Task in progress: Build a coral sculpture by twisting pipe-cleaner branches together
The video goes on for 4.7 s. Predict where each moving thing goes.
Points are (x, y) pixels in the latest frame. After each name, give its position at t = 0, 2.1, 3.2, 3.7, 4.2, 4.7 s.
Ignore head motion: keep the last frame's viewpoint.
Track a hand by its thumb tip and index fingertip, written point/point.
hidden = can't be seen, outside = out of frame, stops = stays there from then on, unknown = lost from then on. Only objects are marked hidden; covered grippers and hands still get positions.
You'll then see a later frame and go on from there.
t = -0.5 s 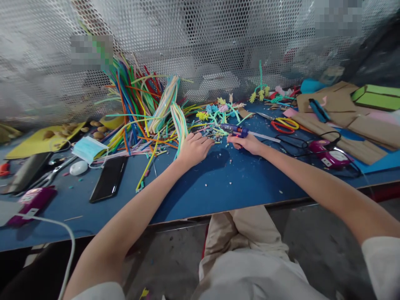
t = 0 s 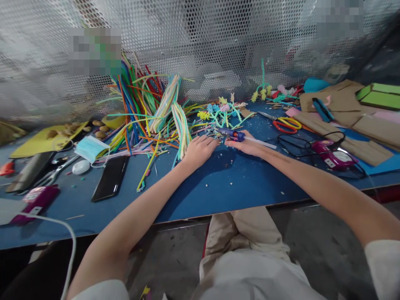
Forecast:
purple hot glue gun: (235, 135) hidden (244, 141) stops
left hand: (217, 145)/(217, 143) (216, 156)/(215, 156) stops

